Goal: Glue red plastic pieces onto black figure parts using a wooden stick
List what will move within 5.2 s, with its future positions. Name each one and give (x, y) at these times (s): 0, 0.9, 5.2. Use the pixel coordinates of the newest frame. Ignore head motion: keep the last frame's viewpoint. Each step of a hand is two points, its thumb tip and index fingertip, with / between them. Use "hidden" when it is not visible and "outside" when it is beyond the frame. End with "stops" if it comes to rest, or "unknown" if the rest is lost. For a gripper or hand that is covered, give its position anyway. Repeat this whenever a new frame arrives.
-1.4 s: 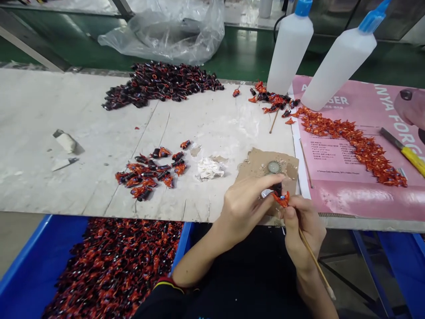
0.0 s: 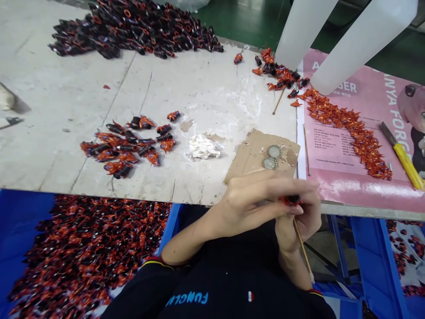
wooden glue stick: (301, 246) (308, 273) hidden
black figure part: (292, 198) (293, 213) (296, 242)
red plastic piece: (290, 204) (293, 220) (304, 254)
left hand: (300, 211)/(317, 197) (310, 232)/(314, 224) (316, 276)/(319, 240)
right hand: (288, 201)/(281, 200) (290, 217)/(282, 220) unknown

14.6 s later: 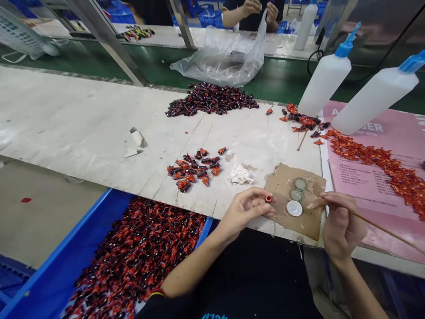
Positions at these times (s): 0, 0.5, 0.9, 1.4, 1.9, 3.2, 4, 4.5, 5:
wooden glue stick: (372, 223) (349, 213) (331, 209) (323, 206) (362, 207) (321, 199) (335, 217) (322, 212) (354, 224)
black figure part: (268, 198) (267, 202) (268, 203) (275, 207) (283, 209) stops
left hand: (276, 208)/(272, 201) (275, 212)/(268, 202) (277, 213)/(270, 201) (285, 219)/(279, 202) (291, 220)/(286, 201) (291, 222)/(289, 204) (291, 224)/(285, 206) (289, 223)/(285, 205) (287, 221)/(282, 204)
right hand: (340, 209)/(324, 201) (313, 208)/(321, 197) (306, 207)/(305, 197) (303, 206)/(300, 197) (328, 204)/(335, 203) (306, 200)/(306, 201) (315, 213)/(317, 215) (307, 212)/(307, 213) (324, 213)/(325, 210)

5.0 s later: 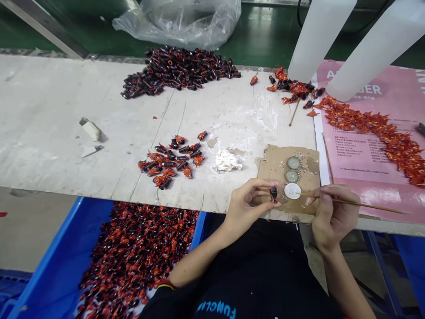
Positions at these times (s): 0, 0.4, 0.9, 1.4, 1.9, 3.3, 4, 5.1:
wooden glue stick: (352, 203) (337, 199) (318, 193) (315, 193) (313, 194) hidden (331, 260) (302, 249)
black figure part: (274, 193) (274, 194) (274, 195) (274, 193) (273, 193) (271, 193) (287, 201) (283, 211)
red plastic piece: hidden hidden hidden hidden hidden hidden (291, 212) (280, 215)
left hand: (281, 206)/(274, 189) (281, 207)/(274, 189) (283, 209)/(275, 190) (284, 207)/(276, 190) (282, 206)/(275, 188) (281, 209)/(272, 189) (287, 209)/(293, 195) (288, 219)/(299, 207)
right hand: (319, 193)/(321, 191) (308, 192)/(306, 189) (304, 191)/(303, 191) (303, 191)/(302, 193) (305, 191)/(304, 191) (354, 130)/(356, 133) (294, 220)/(296, 230) (284, 209)/(285, 221)

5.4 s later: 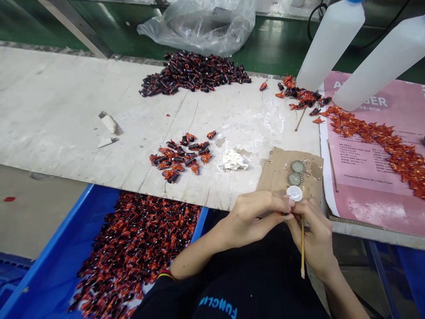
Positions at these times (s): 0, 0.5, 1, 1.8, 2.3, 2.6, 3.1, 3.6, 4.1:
wooden glue stick: (303, 246) (304, 239) (307, 242) (303, 231) (323, 211) (332, 208) (339, 212) (345, 191) (356, 199)
black figure part: (285, 213) (283, 210) (276, 213) (271, 197) (202, 151) hidden hidden hidden hidden
red plastic piece: (281, 214) (279, 212) (282, 215) (274, 199) (201, 157) hidden hidden hidden hidden
black figure part: hidden hidden hidden hidden hidden hidden hidden (174, 124) (256, 183)
left hand: (290, 218)/(297, 218) (292, 218)/(292, 212) (298, 228)/(268, 209) (284, 207)/(273, 197) (216, 155)/(217, 147) (164, 103)/(173, 100) (197, 94)/(203, 93) (180, 127)/(184, 127) (263, 194)/(264, 177)
right hand: (286, 209)/(286, 219) (285, 209)/(284, 213) (280, 217)/(273, 212) (287, 205)/(284, 195) (311, 199)/(301, 188) (325, 199)/(311, 187) (333, 208)/(321, 197) (348, 191)/(333, 179) (321, 187)/(331, 173)

